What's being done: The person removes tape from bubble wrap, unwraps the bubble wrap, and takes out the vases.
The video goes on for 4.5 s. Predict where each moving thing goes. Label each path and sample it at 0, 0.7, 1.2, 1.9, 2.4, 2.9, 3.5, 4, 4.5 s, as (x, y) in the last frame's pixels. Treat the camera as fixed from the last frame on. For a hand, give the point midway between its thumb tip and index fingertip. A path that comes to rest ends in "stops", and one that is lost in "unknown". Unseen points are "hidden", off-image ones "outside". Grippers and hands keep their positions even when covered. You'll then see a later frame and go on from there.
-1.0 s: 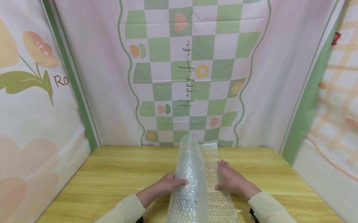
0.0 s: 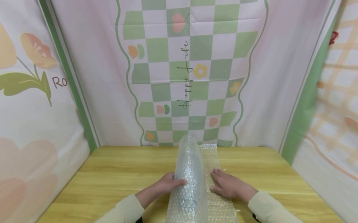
left hand: (192, 179) (192, 178) (192, 178) (190, 170) (193, 168) (193, 170) (192, 169) (189, 168) (185, 169)

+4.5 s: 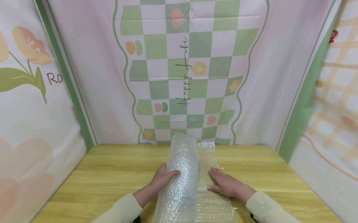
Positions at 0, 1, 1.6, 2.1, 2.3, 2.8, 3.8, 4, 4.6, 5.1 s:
clear bubble wrap sheet: (191, 182) (192, 183) (192, 183) (192, 185) (192, 185) (191, 184) (187, 183) (185, 183) stops
left hand: (184, 168) (185, 163) (189, 163) (192, 166) unknown

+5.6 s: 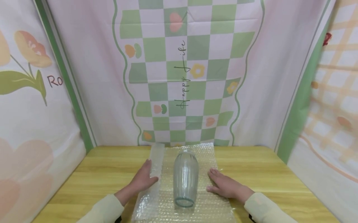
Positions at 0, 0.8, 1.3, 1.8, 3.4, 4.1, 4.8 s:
clear bubble wrap sheet: (181, 185) (180, 185) (179, 185) (178, 185) (171, 184) stops
left hand: (161, 169) (161, 171) (159, 171) (154, 169) (138, 174) (136, 177) (134, 177)

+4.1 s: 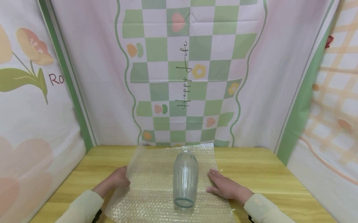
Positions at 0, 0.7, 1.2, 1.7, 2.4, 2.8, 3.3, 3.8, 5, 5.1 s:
left hand: (136, 177) (134, 177) (135, 174) (141, 175) (143, 180) (143, 180) unknown

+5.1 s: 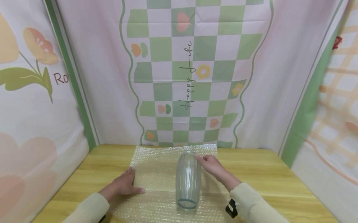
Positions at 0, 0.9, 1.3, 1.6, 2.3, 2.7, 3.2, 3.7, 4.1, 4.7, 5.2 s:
clear ribbed glass vase: (189, 180) (189, 180) (188, 180) (188, 180) (189, 180) (190, 180) (193, 176) (206, 162) (217, 156) (234, 149) (254, 147)
right hand: (206, 158) (198, 159) (195, 160) (195, 161) (196, 161) (198, 161) (202, 158) (216, 146) (231, 139) (245, 137) (262, 137)

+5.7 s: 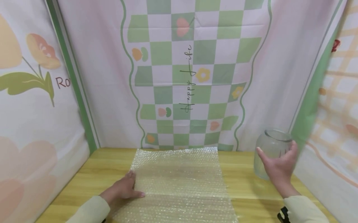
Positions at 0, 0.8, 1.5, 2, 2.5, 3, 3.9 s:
clear ribbed glass vase: (272, 154) (288, 161) (298, 167) stops
right hand: (280, 143) (295, 148) (308, 154) (309, 156) stops

